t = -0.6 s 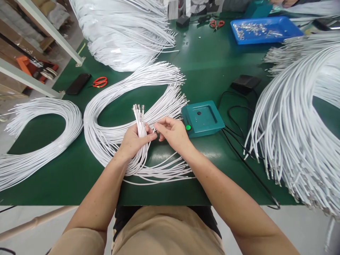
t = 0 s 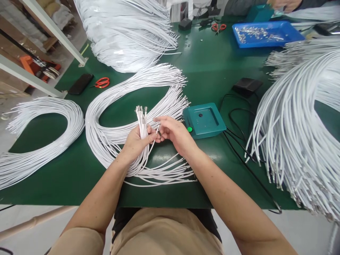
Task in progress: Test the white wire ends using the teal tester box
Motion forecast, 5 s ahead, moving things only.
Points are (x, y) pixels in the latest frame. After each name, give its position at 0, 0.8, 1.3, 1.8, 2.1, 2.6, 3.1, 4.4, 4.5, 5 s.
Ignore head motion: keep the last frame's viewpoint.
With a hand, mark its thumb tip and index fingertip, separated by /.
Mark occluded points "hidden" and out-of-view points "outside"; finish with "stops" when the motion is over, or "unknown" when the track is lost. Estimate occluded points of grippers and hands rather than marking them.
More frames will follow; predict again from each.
bundle of white wires: (143, 131) (142, 130) (142, 129) (139, 128) (142, 130) (143, 126) (147, 124) (144, 126) (142, 126) (140, 126)
left hand: (159, 134)/(149, 133) (158, 134)/(149, 131) (157, 132)/(153, 118) (153, 132)/(154, 121) (157, 134)/(157, 122) (157, 131)/(156, 121) (160, 128)/(157, 120) (158, 129)/(154, 120) (156, 130)/(154, 120) (153, 129)/(153, 124)
right hand: (160, 122)/(155, 121) (159, 121)/(159, 129) (158, 125)/(157, 129) (157, 126)/(156, 132) (156, 123)/(157, 132) (163, 125)/(161, 125) (173, 122)/(170, 123) (176, 118)/(175, 111) (159, 133)/(157, 132) (147, 157)/(149, 158)

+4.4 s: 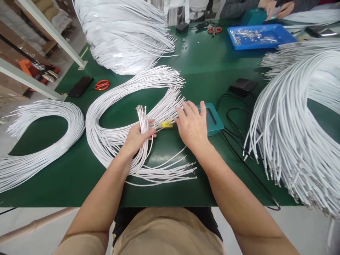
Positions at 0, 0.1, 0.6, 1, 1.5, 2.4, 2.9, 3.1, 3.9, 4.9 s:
bundle of white wires: (143, 127) (142, 126) (140, 127) (146, 131) (159, 141) (148, 136) (149, 132) (149, 134) (145, 131) (142, 131)
left hand: (157, 130)/(154, 121) (155, 131)/(153, 121) (153, 129)/(153, 125) (158, 138)/(154, 131) (168, 152)/(166, 142) (162, 147)/(155, 141) (159, 141)/(156, 137) (163, 142)/(156, 139) (162, 136)/(152, 135) (159, 134)/(149, 134)
right hand: (175, 118)/(174, 111) (159, 132)/(157, 132) (147, 157)/(149, 158) (172, 120)/(168, 126) (169, 137)/(170, 140) (168, 131)/(162, 133) (160, 132)/(161, 132) (157, 131)/(161, 132) (159, 124)/(165, 134) (160, 128)/(160, 131)

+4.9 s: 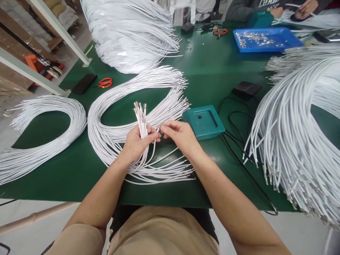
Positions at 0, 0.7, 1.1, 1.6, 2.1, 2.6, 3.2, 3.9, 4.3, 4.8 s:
bundle of white wires: (143, 130) (142, 129) (145, 131) (146, 133) (144, 129) (147, 126) (148, 126) (143, 127) (142, 128) (150, 133)
left hand: (160, 134)/(150, 133) (158, 133)/(149, 132) (160, 135)/(159, 123) (159, 140)/(164, 131) (157, 136)/(159, 126) (159, 131)/(158, 122) (160, 132)/(158, 124) (157, 132)/(154, 122) (155, 132)/(154, 126) (159, 142)/(156, 136)
right hand: (161, 127)/(161, 131) (159, 131)/(158, 134) (159, 131)/(160, 134) (160, 136)/(161, 137) (159, 130)/(159, 137) (174, 124)/(171, 124) (173, 124)/(170, 125) (165, 128)/(163, 122) (149, 162)/(150, 163) (157, 128)/(161, 129)

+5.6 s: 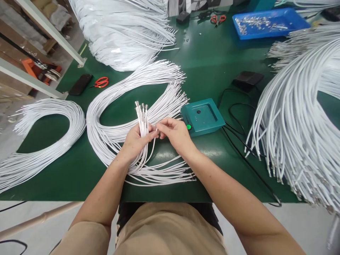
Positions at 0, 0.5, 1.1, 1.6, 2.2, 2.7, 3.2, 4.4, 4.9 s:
left hand: (158, 132)/(151, 131) (159, 133)/(151, 133) (157, 132)/(150, 130) (156, 133)/(157, 121) stops
right hand: (156, 125)/(158, 129) (159, 121)/(160, 129) (157, 120)/(163, 132) (155, 125)/(156, 128) (157, 126)/(157, 130) (172, 121)/(170, 123) (167, 122)/(163, 119) (163, 121)/(162, 122) (173, 120)/(169, 122)

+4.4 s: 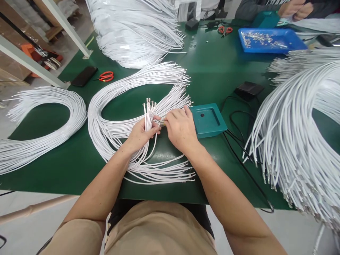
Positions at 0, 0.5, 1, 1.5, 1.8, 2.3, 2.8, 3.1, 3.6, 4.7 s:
bundle of white wires: (149, 122) (149, 121) (149, 122) (145, 124) (146, 125) (152, 128) (146, 124) (150, 127) (146, 125) (145, 125)
left hand: (162, 127)/(159, 120) (161, 126)/(159, 119) (163, 129)/(159, 122) (157, 128)/(154, 126) (156, 132)/(156, 124) (163, 138)/(157, 133) (162, 129)/(152, 127) (164, 133)/(156, 131) (161, 129)/(154, 127) (159, 129)/(158, 116)
right hand: (168, 120)/(166, 122) (177, 120)/(172, 122) (187, 112)/(187, 103) (148, 148)/(148, 150) (150, 154)/(156, 160) (160, 121)/(162, 123) (160, 122)/(161, 127) (162, 117)/(161, 125) (162, 119)/(162, 126) (164, 115)/(158, 121)

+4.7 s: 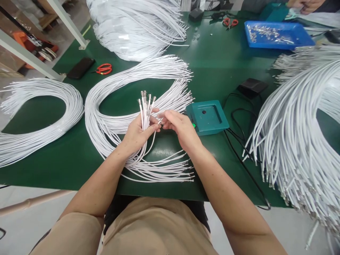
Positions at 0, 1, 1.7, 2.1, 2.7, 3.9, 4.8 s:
left hand: (160, 125)/(158, 112) (161, 127)/(161, 116) (161, 127)/(161, 116) (160, 126)/(159, 115) (160, 125)/(158, 115) (158, 125)/(155, 114) (158, 132)/(158, 118)
right hand: (164, 111)/(158, 118) (161, 119)/(159, 122) (163, 123)/(159, 124) (160, 120)/(161, 123) (176, 118)/(173, 118) (154, 138)/(153, 137) (155, 123)/(158, 126)

